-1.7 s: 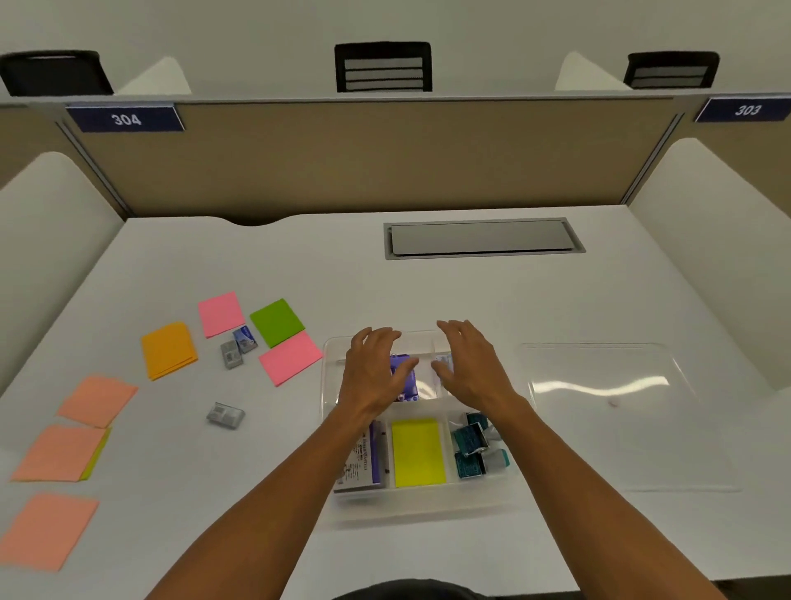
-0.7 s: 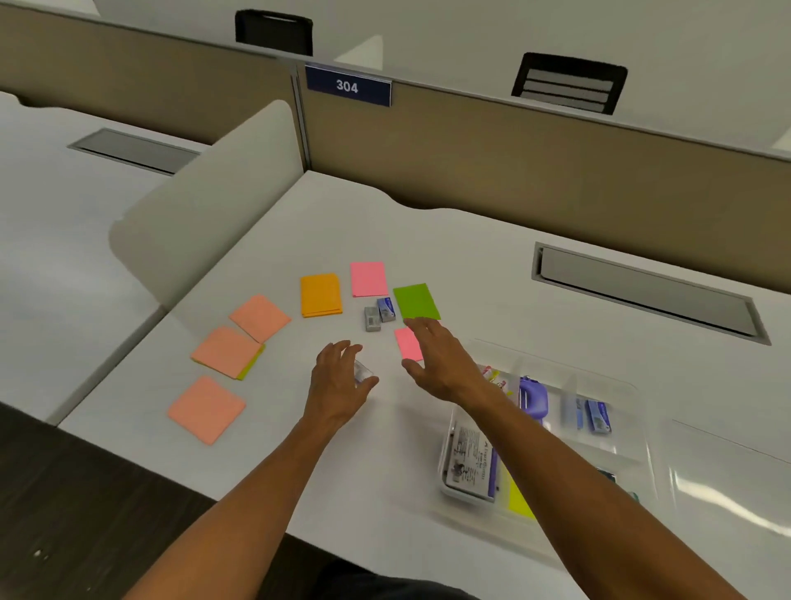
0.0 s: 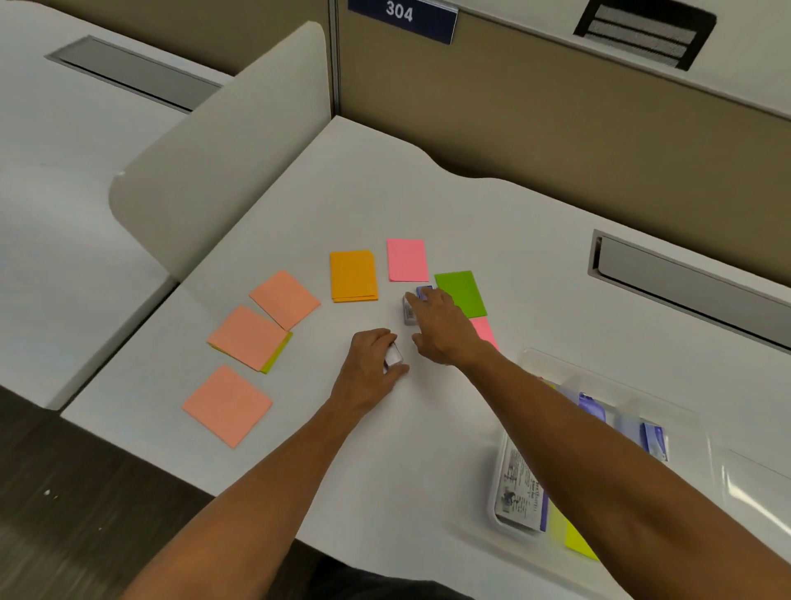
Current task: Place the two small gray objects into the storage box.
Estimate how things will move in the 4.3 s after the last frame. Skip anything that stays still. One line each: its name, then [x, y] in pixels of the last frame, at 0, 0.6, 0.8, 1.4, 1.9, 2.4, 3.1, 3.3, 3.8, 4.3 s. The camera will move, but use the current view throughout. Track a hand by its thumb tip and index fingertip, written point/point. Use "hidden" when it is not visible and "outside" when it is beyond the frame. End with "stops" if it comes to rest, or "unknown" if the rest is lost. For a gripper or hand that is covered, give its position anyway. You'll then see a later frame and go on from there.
small gray staple box: [393, 356] [393, 352] [391, 353] [412, 338] [540, 379] [665, 436] [660, 451] [656, 449] [649, 451] [644, 453]
pair of small gray and blue staple boxes: [414, 306] [404, 313] [405, 319] [437, 330] [562, 377] [705, 436] [680, 436] [670, 432] [644, 440] [653, 442]
left hand: [406, 368]/[390, 338] [402, 367]/[388, 335] [402, 368]/[388, 338] [423, 355]/[411, 318] [552, 400]/[545, 358] [671, 461]/[668, 410] [664, 474]/[672, 409] [661, 471]/[667, 403] [661, 465]/[663, 420] [637, 445]/[640, 413]
right hand: [416, 335]/[412, 293] [407, 331]/[407, 301] [405, 338]/[409, 309] [439, 356]/[439, 323] [567, 406]/[576, 366] [699, 463]/[721, 428] [682, 456]/[701, 436] [677, 454]/[696, 434] [661, 463]/[678, 437] [709, 460]/[720, 428]

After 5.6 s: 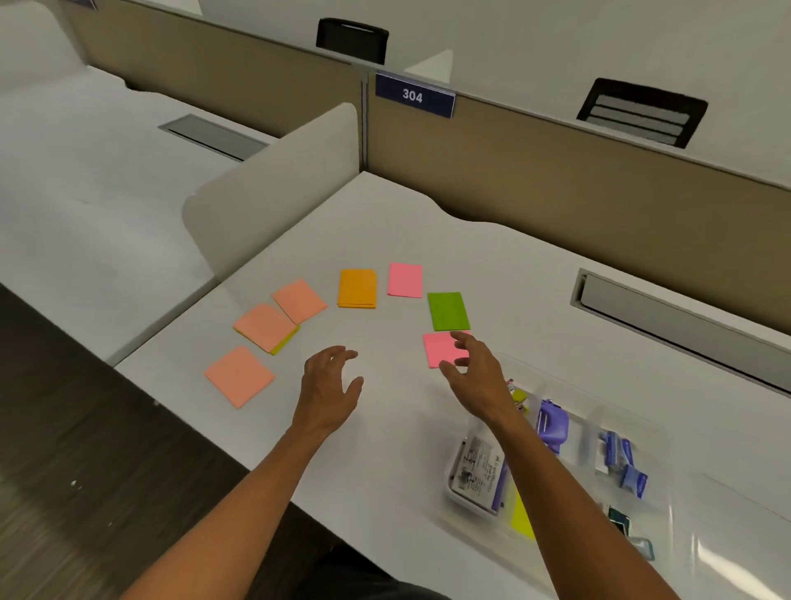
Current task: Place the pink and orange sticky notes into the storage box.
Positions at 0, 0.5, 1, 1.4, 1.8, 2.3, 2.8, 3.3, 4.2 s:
pink sticky notes: [442, 349] [445, 345] [447, 339] [423, 370] [404, 388] [440, 384] [564, 460] [541, 512] hidden
salmon orange sticky notes: [240, 376] [241, 372] [256, 376] [272, 384] [306, 385] [381, 377] [485, 405] [519, 447] [547, 508]
left hand: [359, 379]/[353, 354] [265, 378]/[253, 358] [268, 384]/[223, 348] [282, 394]/[234, 348] [296, 389]/[271, 343] [369, 367]/[366, 350] [478, 384]/[485, 372] [520, 423]/[527, 412] [553, 474]/[556, 458]
right hand: [443, 361]/[452, 333] [424, 364]/[441, 343] [422, 345]/[443, 343] [405, 380]/[442, 335] [414, 389]/[425, 353] [470, 395]/[466, 370] [610, 476]/[589, 437] [566, 488]/[547, 460] [626, 482]/[609, 448]

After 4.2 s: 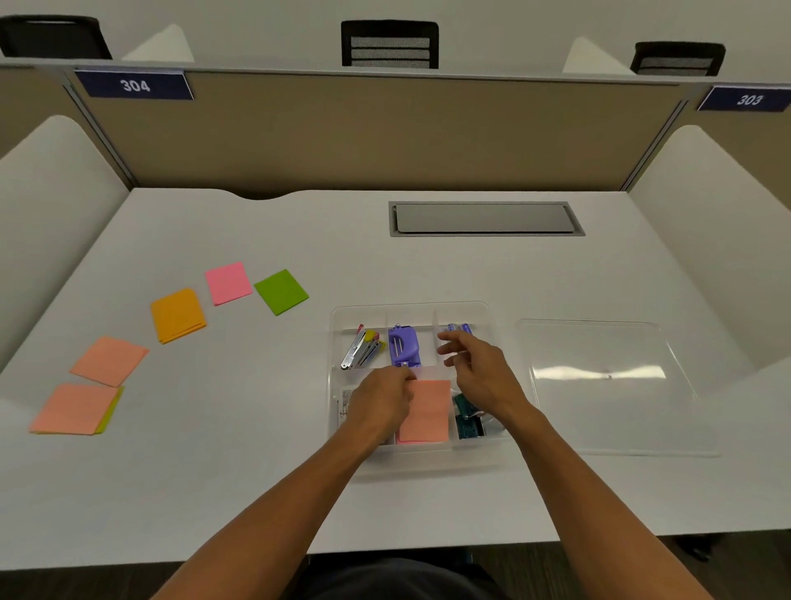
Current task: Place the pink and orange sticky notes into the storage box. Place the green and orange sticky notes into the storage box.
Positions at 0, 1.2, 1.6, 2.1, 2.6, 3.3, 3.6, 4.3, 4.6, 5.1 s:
salmon and yellow sticky notes: [77, 409] [77, 409] [73, 404] [94, 398] [122, 408] [163, 388] [208, 358] [389, 368] [417, 392] [412, 418]
green sticky notes: [281, 292] [281, 292] [281, 292] [276, 287] [284, 294] [289, 311] [329, 306] [453, 355] [466, 368] [442, 395]
left hand: [412, 382]/[412, 369] [165, 393]/[148, 375] [107, 415]/[79, 402] [114, 405]/[38, 394] [136, 416]/[71, 414] [135, 391]/[135, 380] [173, 362]/[182, 356] [368, 358]/[372, 349] [402, 376]/[404, 366] [410, 375]/[412, 370]
right hand: [460, 356]/[441, 338] [281, 333]/[279, 304] [263, 320]/[274, 294] [275, 307]/[294, 275] [280, 314]/[306, 277] [300, 318]/[301, 300] [343, 313]/[340, 295] [468, 370]/[462, 348] [481, 383]/[479, 362] [456, 401]/[460, 383]

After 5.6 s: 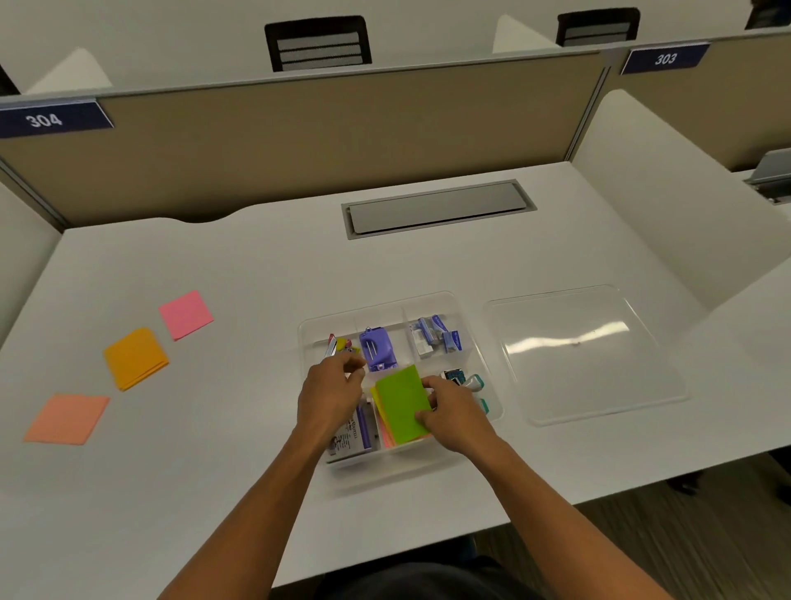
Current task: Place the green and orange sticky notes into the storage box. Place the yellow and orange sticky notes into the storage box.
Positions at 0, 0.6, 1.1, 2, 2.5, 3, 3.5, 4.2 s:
green sticky notes: [403, 403] [396, 410] [395, 423] [395, 423] [395, 423] [395, 423] [395, 423] hidden
salmon orange sticky notes: [67, 419] [67, 419] [67, 419] [67, 419] [79, 409] [86, 408] [71, 407] [136, 402]
yellow-orange sticky notes: [136, 358] [136, 358] [136, 358] [136, 358] [132, 358] [147, 365] [166, 378] [210, 385]
left hand: [360, 366]/[365, 360] [334, 368]/[333, 363] [274, 381]/[259, 366] [107, 414]/[63, 405] [101, 425]/[40, 411] [105, 426]/[43, 415] [81, 427]/[30, 390] [132, 426]/[80, 387]
right hand: [415, 410]/[417, 381] [403, 402]/[401, 378] [326, 383]/[329, 332] [157, 367]/[152, 330] [144, 375]/[129, 327] [149, 388]/[140, 338] [166, 398]/[173, 343] [219, 373]/[220, 348]

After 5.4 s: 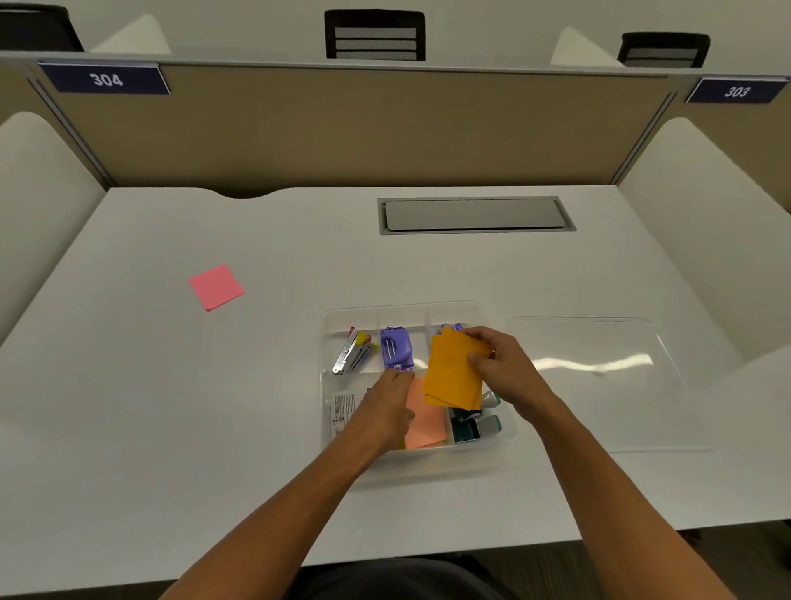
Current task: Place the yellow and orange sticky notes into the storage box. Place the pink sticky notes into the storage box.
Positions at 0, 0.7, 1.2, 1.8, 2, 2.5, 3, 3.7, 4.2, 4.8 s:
salmon orange sticky notes: [424, 418] [411, 439] hidden hidden hidden hidden hidden hidden hidden hidden
yellow-orange sticky notes: [455, 369] [411, 400] [416, 405] stops
pink sticky notes: [216, 287] [216, 287] [216, 287] [216, 287] [216, 287] [216, 287] [212, 283] [223, 293] [356, 347] [411, 407]
left hand: [410, 411]/[413, 375] [361, 382]/[363, 359] [332, 372]/[331, 352] [252, 377]/[228, 353] [244, 375]/[213, 352] [244, 372]/[215, 350] [244, 374]/[215, 350] [242, 375]/[214, 352] [244, 377]/[216, 353] [285, 402]/[250, 373]
right hand: [470, 352]/[463, 330] [422, 383]/[411, 356] [402, 374]/[391, 346] [279, 346]/[277, 319] [254, 335]/[255, 306] [206, 307]/[236, 281] [197, 308]/[241, 282] [238, 300]/[243, 293] [368, 358]/[370, 345] [423, 411]/[433, 398]

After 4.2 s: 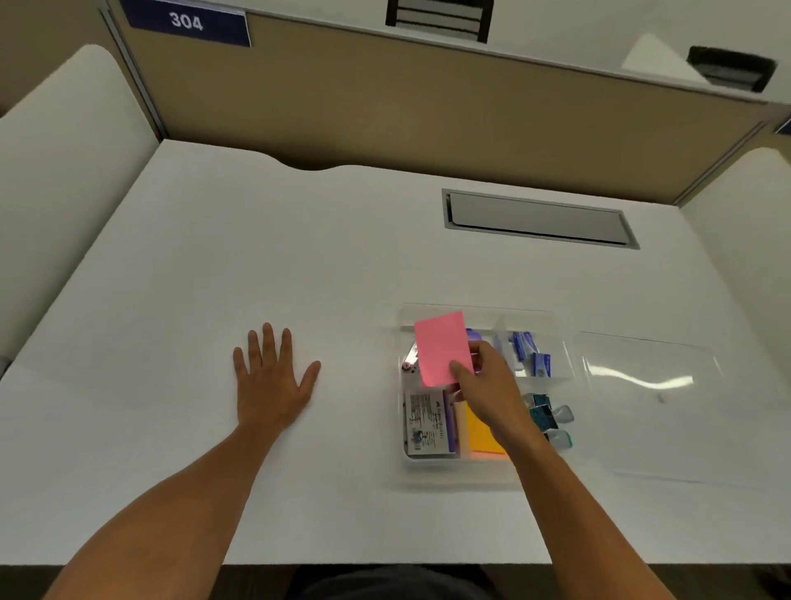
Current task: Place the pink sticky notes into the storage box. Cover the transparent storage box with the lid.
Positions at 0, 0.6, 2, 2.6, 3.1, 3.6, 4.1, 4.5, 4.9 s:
pink sticky notes: [442, 349] [484, 414] [487, 425] stops
transparent plastic lid: [661, 402] [661, 402] [661, 402] [661, 402] [635, 403] [643, 402] [675, 318] [603, 279] [564, 269]
left hand: [313, 363]/[281, 334] [353, 394]/[315, 359] [608, 343]/[567, 298] [658, 419]/[641, 371] [642, 427]/[600, 381] [642, 390]/[623, 360] [625, 309]/[635, 291] [547, 296]/[566, 255] [493, 244]/[503, 230]
right hand: [456, 362]/[457, 348] [500, 421]/[505, 408] [715, 394]/[747, 364] [727, 445]/[762, 429] [713, 447]/[759, 443] [742, 438]/[785, 436] [779, 381]/outside [763, 322]/outside outside

